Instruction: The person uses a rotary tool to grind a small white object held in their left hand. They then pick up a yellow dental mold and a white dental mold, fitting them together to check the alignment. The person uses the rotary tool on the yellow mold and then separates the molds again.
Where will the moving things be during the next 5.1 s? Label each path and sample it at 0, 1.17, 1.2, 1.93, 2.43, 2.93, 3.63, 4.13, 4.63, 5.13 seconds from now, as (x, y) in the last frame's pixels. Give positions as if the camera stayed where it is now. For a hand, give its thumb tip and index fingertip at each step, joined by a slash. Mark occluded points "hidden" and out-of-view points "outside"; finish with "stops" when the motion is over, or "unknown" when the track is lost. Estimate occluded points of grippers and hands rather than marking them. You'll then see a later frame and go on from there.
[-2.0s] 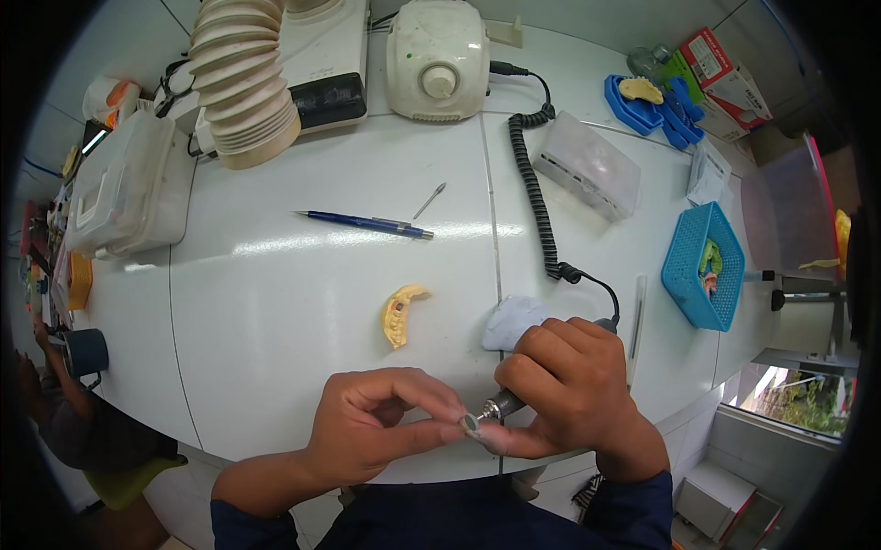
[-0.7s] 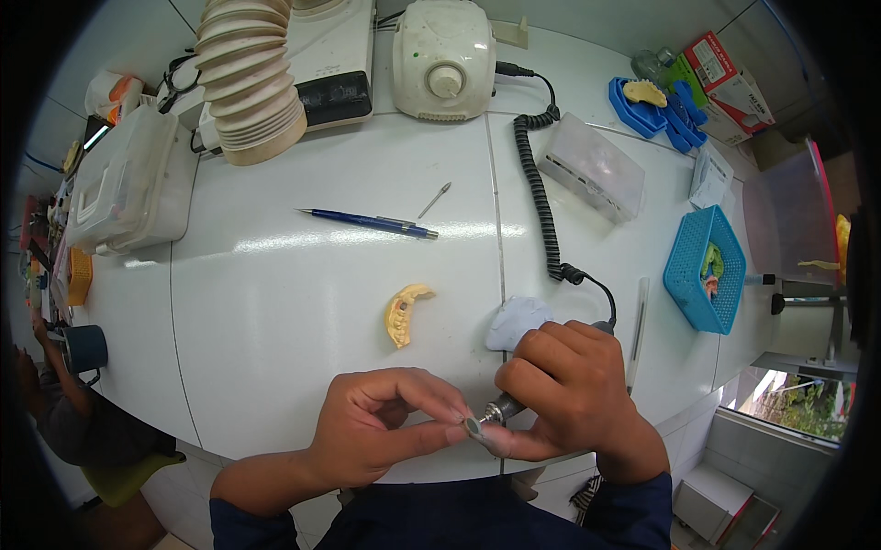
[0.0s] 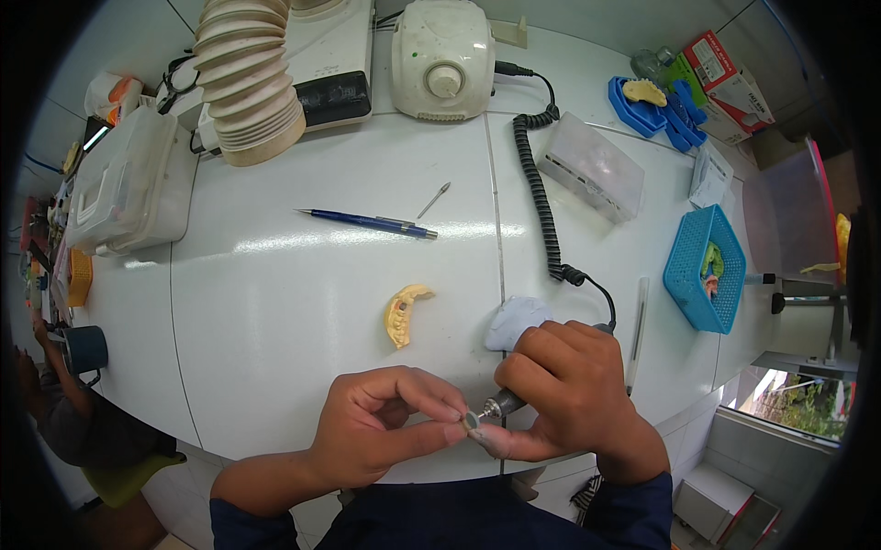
gray rotary tool handpiece with grinding disc: (507, 401) (508, 413) (508, 413) (507, 411) (507, 411) (508, 402) (509, 389) (504, 383) stops
small white dental crown: (467, 426) (467, 425) (467, 425) (467, 425) (467, 425) (465, 419) (463, 411) stops

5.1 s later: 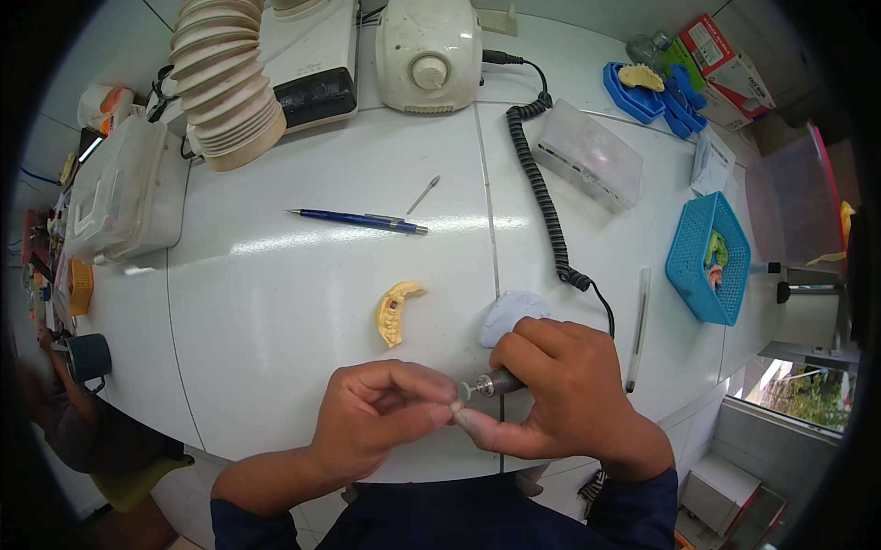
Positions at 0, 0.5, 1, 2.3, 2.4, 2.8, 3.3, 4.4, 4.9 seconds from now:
gray rotary tool handpiece with grinding disc: (504, 381) (502, 381) (501, 388) (502, 389) (502, 386) (500, 387) (498, 394) (502, 408) (502, 405)
left hand: (436, 417)/(438, 398) (439, 416)/(434, 398) (439, 421)/(435, 404) (438, 418)/(432, 408) (438, 419)/(431, 408) (438, 417)/(432, 407) (436, 417)/(426, 411) (440, 433)/(428, 427) (442, 431)/(427, 425)

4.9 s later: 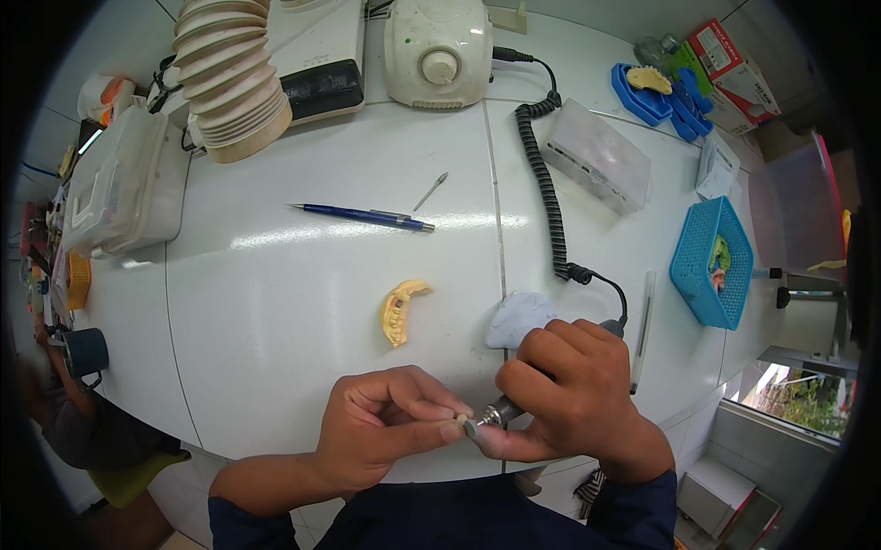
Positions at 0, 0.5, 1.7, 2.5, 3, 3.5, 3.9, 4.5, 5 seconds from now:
left hand: (447, 432)/(432, 427) (445, 431)/(435, 418) (446, 422)/(441, 405) stops

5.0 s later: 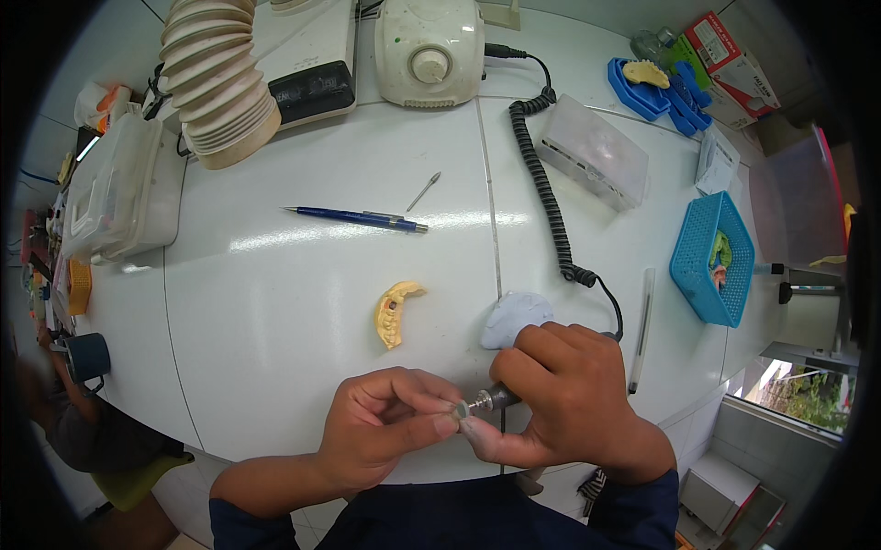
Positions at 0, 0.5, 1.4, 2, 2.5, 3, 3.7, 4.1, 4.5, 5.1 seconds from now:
small white dental crown: (457, 415) (456, 412) (456, 418) (457, 420) (459, 421) (458, 418) (457, 416) (457, 421) (458, 424) (459, 434)

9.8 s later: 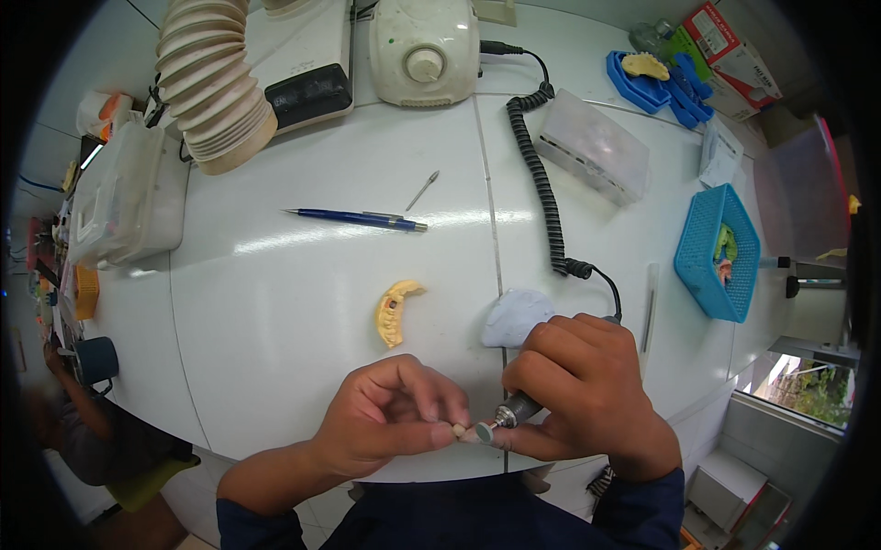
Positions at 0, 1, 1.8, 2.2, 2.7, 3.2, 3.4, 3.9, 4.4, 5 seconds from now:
left hand: (447, 439)/(421, 413) (448, 446)/(440, 410) (449, 448)/(442, 410) (443, 445)/(436, 414) (443, 440)/(438, 418) unknown
right hand: (486, 430)/(531, 388) (503, 412)/(527, 390) (504, 412)/(525, 390) (480, 425)/(530, 390) (479, 427)/(528, 389) (479, 427)/(525, 392) (478, 428)/(525, 392) (477, 427)/(526, 390) (483, 422)/(523, 387) (494, 397)/(478, 384)

